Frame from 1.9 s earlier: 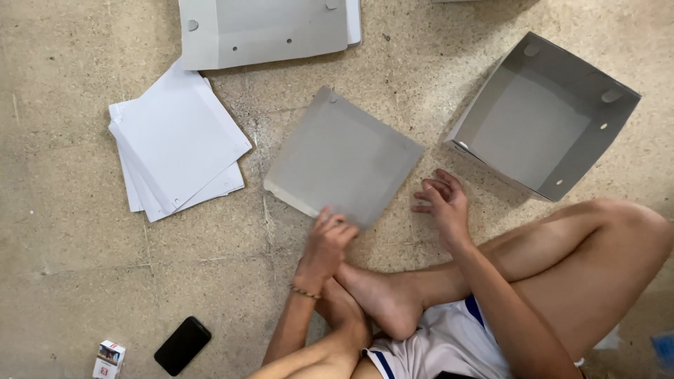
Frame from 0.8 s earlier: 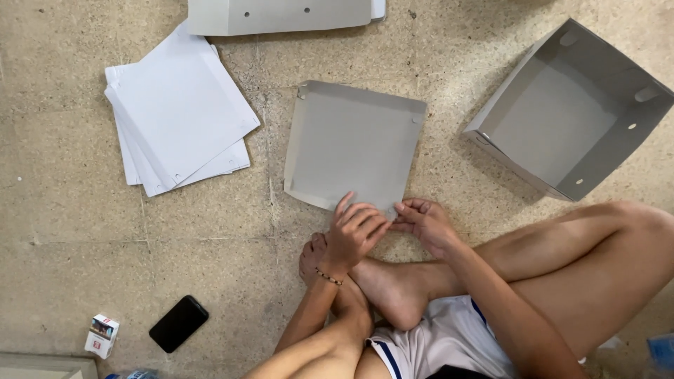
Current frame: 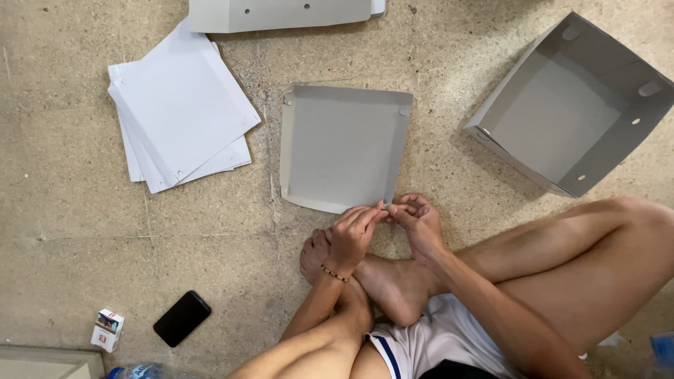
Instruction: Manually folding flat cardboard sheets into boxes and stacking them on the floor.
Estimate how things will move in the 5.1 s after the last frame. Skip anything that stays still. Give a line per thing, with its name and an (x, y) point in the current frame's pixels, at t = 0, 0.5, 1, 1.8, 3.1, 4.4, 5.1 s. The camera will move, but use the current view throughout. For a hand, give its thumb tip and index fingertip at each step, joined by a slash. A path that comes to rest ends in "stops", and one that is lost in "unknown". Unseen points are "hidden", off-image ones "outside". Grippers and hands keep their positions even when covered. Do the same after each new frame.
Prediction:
shallow cardboard box lid, white outside and grey inside: (345, 149) (342, 148) (350, 142) (341, 150) (328, 166) (330, 161) (330, 160)
left hand: (384, 211)/(383, 204) (385, 217)/(383, 207) (327, 217)/(333, 210) (382, 204)/(380, 199) (392, 201)/(385, 204) (389, 195)/(394, 190) (392, 203)/(394, 194)
right hand: (390, 208)/(401, 200) (391, 219)/(394, 194) (434, 187)/(442, 171) (405, 201)/(407, 191) (396, 219)/(395, 203) (398, 198)/(392, 193) (404, 213)/(390, 195)

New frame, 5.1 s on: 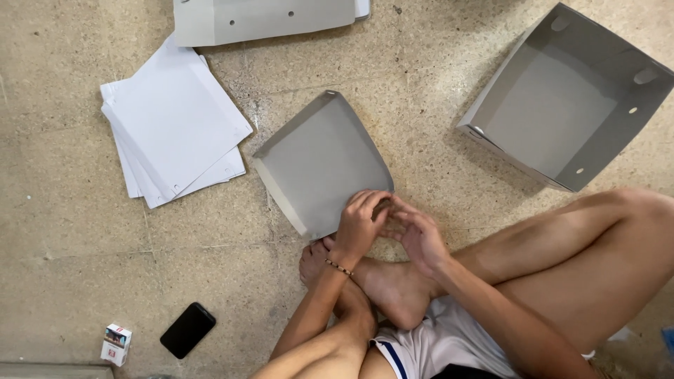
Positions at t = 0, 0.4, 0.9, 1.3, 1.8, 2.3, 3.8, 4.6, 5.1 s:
shallow cardboard box lid, white outside and grey inside: (323, 164) (327, 155) (347, 166) (340, 166) (335, 166) (332, 168) (325, 172) stops
left hand: (387, 204)/(389, 195) (356, 217)/(358, 217) (305, 212)/(309, 224) (373, 219)/(373, 207) (381, 216)/(385, 208) stops
right hand: (400, 214)/(385, 196) (433, 180)/(428, 174) (411, 188)/(408, 186) (401, 198)/(399, 202) (393, 209)/(394, 200) (390, 215)/(395, 199) (386, 212)/(394, 199) stops

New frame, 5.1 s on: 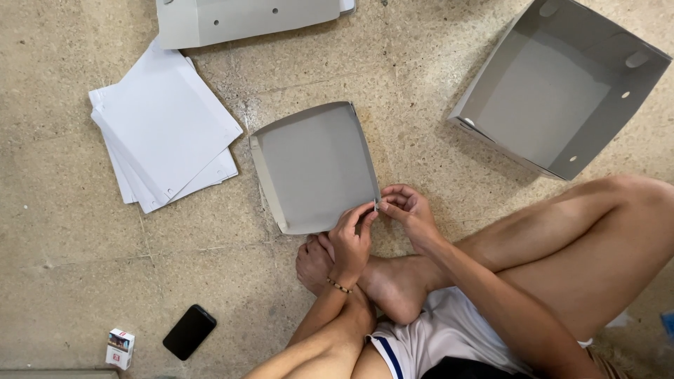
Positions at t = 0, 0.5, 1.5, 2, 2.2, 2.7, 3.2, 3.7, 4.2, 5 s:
shallow cardboard box lid, white outside and grey inside: (315, 168) (315, 167) (315, 167) (308, 175) (305, 177) (302, 174) (308, 168) (396, 193) outside (619, 70)
deep grey cardboard box base: (559, 88) (559, 88) (559, 88) (559, 88) (559, 88) (559, 88) (559, 88) (559, 88) (559, 88) (378, 146)
left hand: (375, 211)/(375, 201) (376, 211)/(376, 202) (380, 211)/(378, 199) (374, 209)/(374, 197) (375, 209)/(375, 199) (366, 213)/(366, 204) (298, 236)/(293, 237) (314, 259)/(310, 226) (348, 250)/(344, 231) (346, 226)/(340, 202)
right hand: (378, 206)/(381, 191) (380, 204)/(383, 192) (382, 204)/(380, 196) (383, 210)/(382, 187) (386, 212)/(381, 188) (386, 221)/(373, 197) (395, 216)/(398, 190) (468, 243)/(455, 201) outside (617, 134)/(629, 133)

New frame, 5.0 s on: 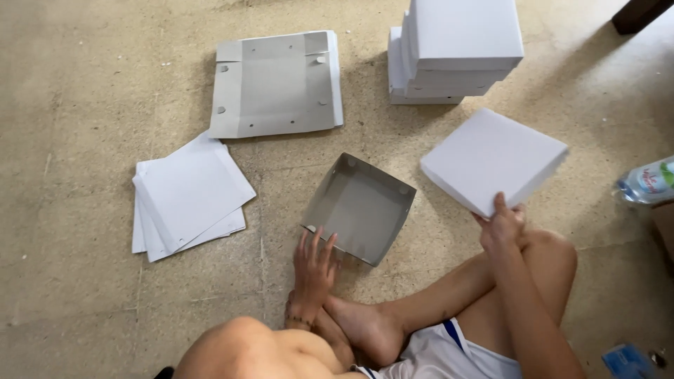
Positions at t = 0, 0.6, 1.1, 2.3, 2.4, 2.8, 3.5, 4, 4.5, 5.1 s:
shallow cardboard box lid, white outside and grey inside: (494, 161) (406, 216) (343, 214) (359, 215) (358, 215) (357, 213) (350, 199) (350, 201) (347, 200) (363, 213)
deep grey cardboard box base: (359, 208) (337, 219) hidden hidden hidden hidden hidden hidden hidden hidden
left hand: (338, 259)/(335, 235) (332, 261)/(337, 253) (316, 270)/(296, 249) (318, 263)/(319, 259) (321, 263)/(320, 258) (316, 257)/(318, 253) (314, 181)/(297, 164) (312, 175)/(303, 171) (302, 172)/(286, 168) (334, 213)/(319, 203)
right hand: (503, 194)/(511, 197) (454, 251)/(448, 230) (389, 220)/(397, 204) (405, 226)/(411, 222) (405, 225)/(410, 222) (404, 220)/(410, 212) (379, 158)/(380, 146) (374, 151)/(372, 149) (376, 157)/(384, 153) (399, 216)/(406, 200)

